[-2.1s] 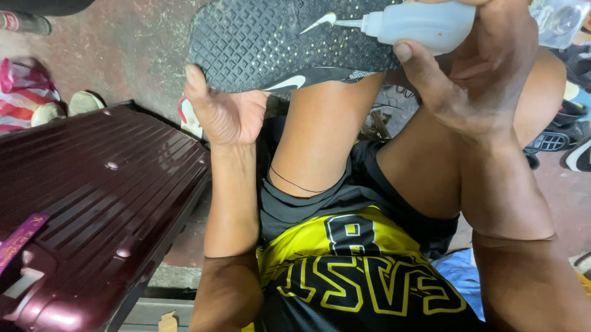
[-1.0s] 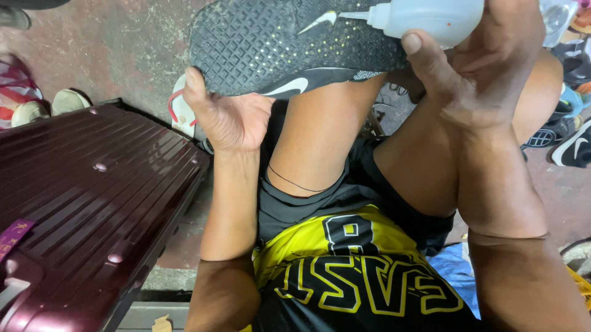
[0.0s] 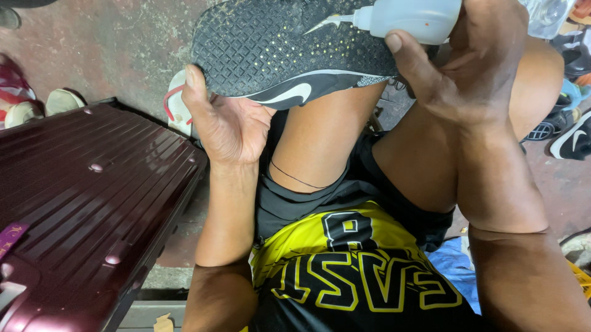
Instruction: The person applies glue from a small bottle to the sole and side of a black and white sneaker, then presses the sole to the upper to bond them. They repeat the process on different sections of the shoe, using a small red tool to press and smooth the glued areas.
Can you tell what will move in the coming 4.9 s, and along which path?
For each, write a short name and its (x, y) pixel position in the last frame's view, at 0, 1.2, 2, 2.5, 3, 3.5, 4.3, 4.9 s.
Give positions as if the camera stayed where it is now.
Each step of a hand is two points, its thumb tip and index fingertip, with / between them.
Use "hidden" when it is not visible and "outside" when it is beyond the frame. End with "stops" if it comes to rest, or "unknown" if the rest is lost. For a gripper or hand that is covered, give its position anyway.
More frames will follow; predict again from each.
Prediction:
black and white sneaker: (300, 51) outside outside outside hidden outside outside outside
small translucent glue bottle: (408, 18) (483, 17) outside hidden hidden hidden hidden hidden
left hand: (183, 70)/(231, 33) outside unknown
right hand: (404, 47)/(422, 10) (483, 24)/(496, 18) outside outside unknown

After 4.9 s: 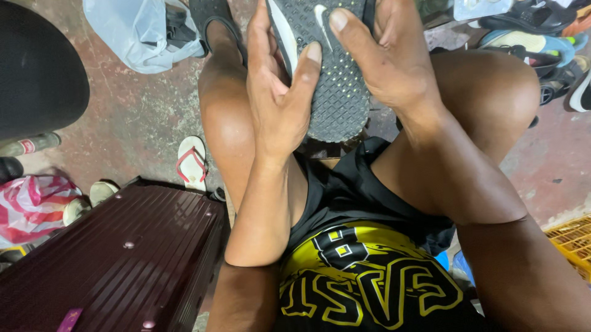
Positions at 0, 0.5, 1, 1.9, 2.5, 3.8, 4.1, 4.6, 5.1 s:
black and white sneaker: (331, 44) (332, 53) (335, 66) (332, 49) (321, 59) (303, 31) (303, 31) (304, 41) (294, 55)
left hand: (315, 50)/(273, 0) (312, 54)/(295, 21) (305, 47)/(311, 46) (317, 54)/(304, 35) (277, 55)/(266, 24) (268, 53)/(239, 24) (271, 56)/(241, 28) (272, 69)/(248, 41) (275, 79)/(242, 27)
right hand: (336, 25)/outside (335, 33)/outside (337, 43)/(333, 18) (331, 45)/outside (341, 63)/outside (311, 66)/(336, 23) (307, 86)/(336, 39) (306, 97)/(330, 49) (307, 99)/(316, 57)

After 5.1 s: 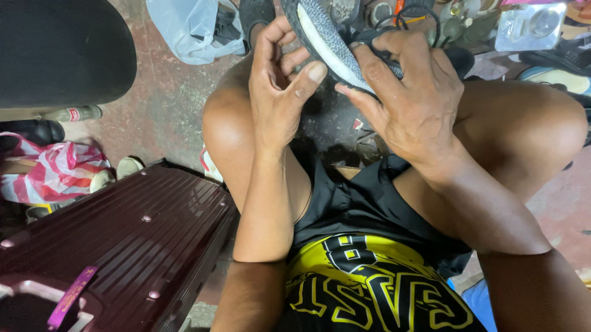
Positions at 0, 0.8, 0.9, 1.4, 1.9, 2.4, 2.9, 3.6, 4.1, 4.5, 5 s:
black and white sneaker: (340, 51) (357, 66) (341, 76) (330, 89) (325, 73) (343, 76) (343, 81) (349, 89) (363, 82) (348, 55) (359, 34)
left hand: (320, 70)/(296, 23) (289, 67)/(290, 18) (294, 70)/(308, 27) (306, 64)/(307, 74) (313, 69)/(307, 92) (336, 73)/(324, 85) (336, 71)/(325, 88) (338, 72)/(327, 92) (345, 65)/(336, 87) (325, 51)/(326, 62) (338, 30)/(324, 53)
right hand: (345, 93)/(361, 53) (390, 60)/(365, 6) (380, 61)/(351, 17) (349, 68)/(336, 32) (359, 57)/(354, 37) (357, 71)/(362, 69) (356, 83)/(362, 74) (363, 79)/(366, 76) (485, 95)/(470, 89) (547, 98)/(529, 104) (441, 53)/(457, 35)

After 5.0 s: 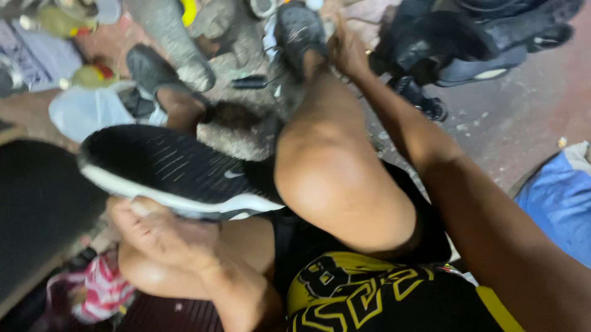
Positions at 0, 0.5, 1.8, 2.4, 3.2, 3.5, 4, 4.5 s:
black and white sneaker: (180, 171) (147, 158) (183, 248) (197, 235) (203, 235) (202, 235) (215, 233) (227, 244)
small translucent glue bottle: hidden hidden (254, 247) (254, 248) (251, 249) (251, 249) (257, 231) (244, 215)
left hand: (144, 211)/(160, 208) (140, 180)/(158, 194) (149, 246)/(166, 249) (169, 233)/(183, 241) (173, 231)/(184, 240) (172, 230)/(184, 241) (182, 229)/(197, 240) (192, 243)/(212, 246)

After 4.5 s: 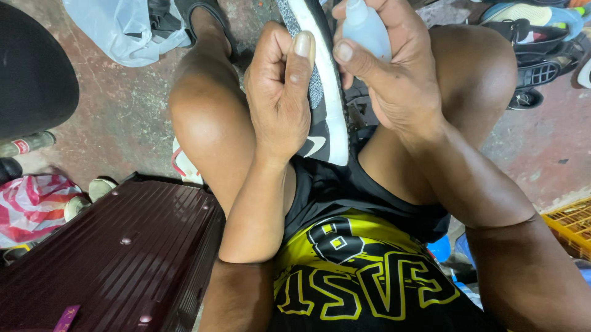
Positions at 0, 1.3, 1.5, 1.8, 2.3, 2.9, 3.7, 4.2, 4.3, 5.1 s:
black and white sneaker: (323, 69) (322, 72) (323, 72) (323, 71) (330, 66) (340, 60) (324, 84) (325, 88) stops
small translucent glue bottle: (366, 32) (351, 42) (351, 42) (351, 41) (372, 35) (378, 39) (361, 57) stops
left hand: (303, 43)/(296, 77) (307, 48)/(304, 78) (307, 48)/(306, 77) (309, 47)/(307, 77) (316, 44)/(308, 74) (325, 45)/(311, 74) (293, 40)/(312, 51) (293, 47)/(312, 61) stops
right hand: (338, 48)/(343, 17) (327, 60)/(326, 30) (326, 57)/(325, 33) (326, 59)/(328, 35) (352, 46)/(347, 23) (342, 64)/(350, 31) (331, 92)/(333, 49) (335, 91)/(342, 69) (338, 90)/(343, 67) (342, 92)/(344, 72)

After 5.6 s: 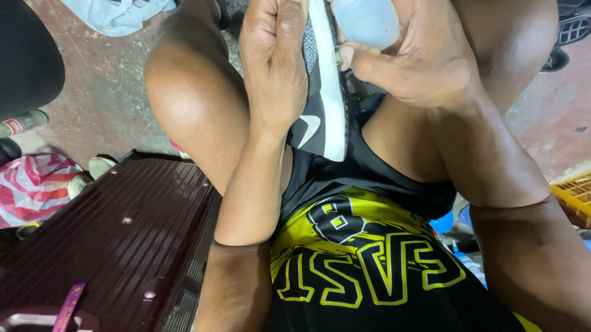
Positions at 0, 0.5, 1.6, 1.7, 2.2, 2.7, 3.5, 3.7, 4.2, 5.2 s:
black and white sneaker: (323, 55) (312, 42) (292, 21) (292, 22) (293, 26) (291, 33) (318, 64) (310, 53) (309, 54) (307, 67)
small translucent glue bottle: (366, 18) (368, 13) (350, 48) (349, 51) (350, 57) (371, 30) (363, 22) (351, 19) (339, 22) (339, 30)
left hand: outside/(313, 20) outside/(279, 8) outside outside outside outside/(240, 1) outside/(272, 28) outside/(279, 21) (258, 0)/(284, 15) outside/(277, 17)
right hand: (348, 54)/(340, 20) (353, 35)/outside (349, 48)/(361, 31) (347, 49)/(361, 37) (346, 58)/(363, 43) (350, 50)/(370, 15) (324, 17)/(325, 7) (318, 14)/(318, 4) (311, 26)/(313, 0) (312, 39)/(314, 22)

